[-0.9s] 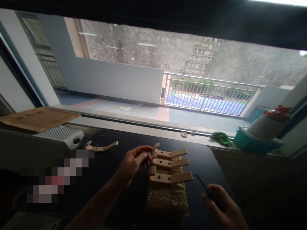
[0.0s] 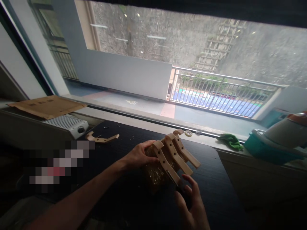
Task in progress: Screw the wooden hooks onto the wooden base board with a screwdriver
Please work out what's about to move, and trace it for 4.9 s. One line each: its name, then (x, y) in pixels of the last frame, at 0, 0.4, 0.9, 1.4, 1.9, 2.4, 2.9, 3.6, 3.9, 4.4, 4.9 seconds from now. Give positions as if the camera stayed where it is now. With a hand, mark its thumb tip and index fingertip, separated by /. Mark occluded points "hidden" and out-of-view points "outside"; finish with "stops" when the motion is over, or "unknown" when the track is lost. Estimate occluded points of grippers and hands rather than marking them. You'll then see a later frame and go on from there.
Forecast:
tape-wrapped base board with three wooden hooks: (163, 165) (168, 163) (170, 166) (168, 170) (168, 175) (167, 174) (167, 159) (167, 159) (167, 158) (166, 156) (165, 156)
black-handled screwdriver: (181, 188) (181, 183) (179, 184) (178, 186) (179, 189) (184, 190) (181, 167) (186, 170) (183, 168) (181, 167) (181, 167)
left hand: (160, 162)/(162, 145) (161, 163)/(166, 143) (162, 164)/(169, 144) (163, 173)/(169, 152) (164, 181)/(171, 151) (162, 178)/(169, 152) (164, 162)/(168, 141) (167, 166)/(169, 142) (165, 163)/(168, 141) (164, 162)/(167, 140) (165, 162)/(165, 141)
right hand: (181, 189)/(183, 178) (185, 190)/(182, 178) (182, 191)/(178, 180) (187, 197)/(176, 180) (187, 200)/(177, 193) (187, 199)/(180, 185) (186, 173)/(178, 166) (190, 176)/(183, 169) (189, 174)/(181, 167) (189, 174)/(180, 165) (186, 175)/(180, 167)

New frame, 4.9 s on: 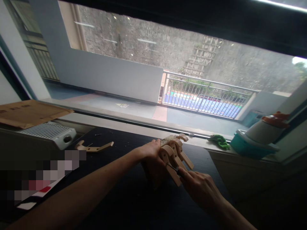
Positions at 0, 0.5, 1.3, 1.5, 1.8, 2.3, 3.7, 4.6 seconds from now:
right hand: (184, 178)/(178, 170) (183, 176)/(180, 176) (188, 179)/(183, 179) (182, 177)/(180, 178) (182, 179)/(181, 175) (181, 174)/(181, 179) (185, 179)/(178, 178) (188, 173)/(177, 165)

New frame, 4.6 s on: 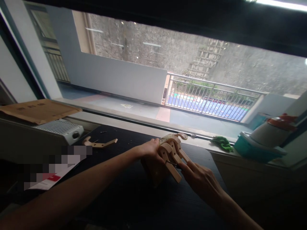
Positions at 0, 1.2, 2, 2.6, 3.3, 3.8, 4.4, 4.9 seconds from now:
tape-wrapped base board with three wooden hooks: (163, 160) (162, 159) (162, 160) (162, 160) (163, 161) (163, 161) (161, 165) (161, 167)
black-handled screwdriver: (179, 166) (178, 166) (179, 165) (179, 166) (183, 169) (181, 169) (186, 175) (176, 181)
left hand: (164, 165)/(161, 146) (163, 166)/(160, 147) (164, 166)/(160, 147) (165, 167)/(161, 147) (165, 168)/(161, 146) (164, 167)/(160, 147) (157, 168)/(162, 151) (158, 170)/(162, 153)
right hand: (187, 170)/(177, 163) (188, 170)/(177, 165) (191, 171)/(180, 166) (189, 170)/(178, 164) (188, 175)/(181, 166) (182, 169)/(182, 179) (190, 180)/(189, 176) (178, 187)/(177, 180)

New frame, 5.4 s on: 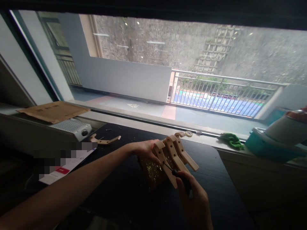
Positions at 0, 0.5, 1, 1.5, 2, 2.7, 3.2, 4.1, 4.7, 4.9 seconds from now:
black-handled screwdriver: (177, 174) (177, 173) (177, 170) (177, 168) (177, 172) (178, 168) (176, 167) (178, 168) (175, 167) (178, 167)
left hand: (159, 166)/(164, 150) (159, 166)/(164, 151) (161, 165)/(162, 147) (163, 166)/(162, 141) (164, 167)/(161, 141) (161, 165)/(160, 141) (162, 164)/(158, 141) (162, 164)/(158, 141) (162, 165)/(159, 142) (163, 166)/(160, 140)
right hand: (181, 181)/(180, 174) (180, 180)/(178, 173) (179, 176)/(176, 169) (185, 177)/(174, 169) (183, 181)/(177, 173) (176, 170)/(177, 171) (178, 171)/(176, 169) (177, 168)/(176, 170) (181, 173)/(173, 170) (175, 168)/(173, 174)

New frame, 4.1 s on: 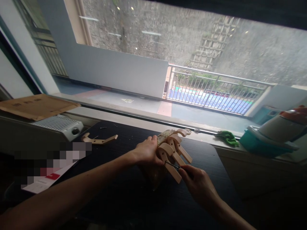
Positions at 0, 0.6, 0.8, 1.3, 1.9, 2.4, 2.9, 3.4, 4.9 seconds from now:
tape-wrapped base board with three wooden hooks: (162, 159) (162, 159) (163, 161) (162, 161) (154, 169) (147, 177) (147, 179) (141, 181) (141, 181)
black-handled screwdriver: (180, 169) (178, 168) (180, 168) (177, 168) (185, 176) (174, 175) (174, 174) (181, 182) (143, 190)
right hand: (180, 169)/(178, 170) (184, 175)/(175, 171) (178, 170)/(175, 175) (187, 174)/(177, 173) (183, 178)/(182, 179) (168, 175)/(168, 170) (168, 177)/(169, 169) (175, 191)/(174, 177) (138, 193)/(138, 190)

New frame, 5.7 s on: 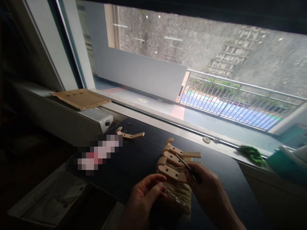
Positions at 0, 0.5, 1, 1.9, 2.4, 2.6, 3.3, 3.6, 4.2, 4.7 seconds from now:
black-handled screwdriver: (190, 170) hidden hidden (170, 169) (170, 169) (178, 164) (181, 164) (180, 163) (178, 163) (174, 164)
left hand: (164, 182)/(166, 177) (165, 172)/(161, 151) (168, 173)/(164, 150) (163, 192)/(171, 172) (167, 188)/(172, 171) stops
right hand: (186, 171)/(183, 169) (173, 167)/(169, 170) (169, 171)/(169, 173) (171, 170)/(165, 170) (171, 170)/(163, 170) (178, 166)/(171, 163) (182, 165)/(181, 170) (181, 164)/(179, 169) (182, 165)/(182, 171) (179, 166)/(174, 171)

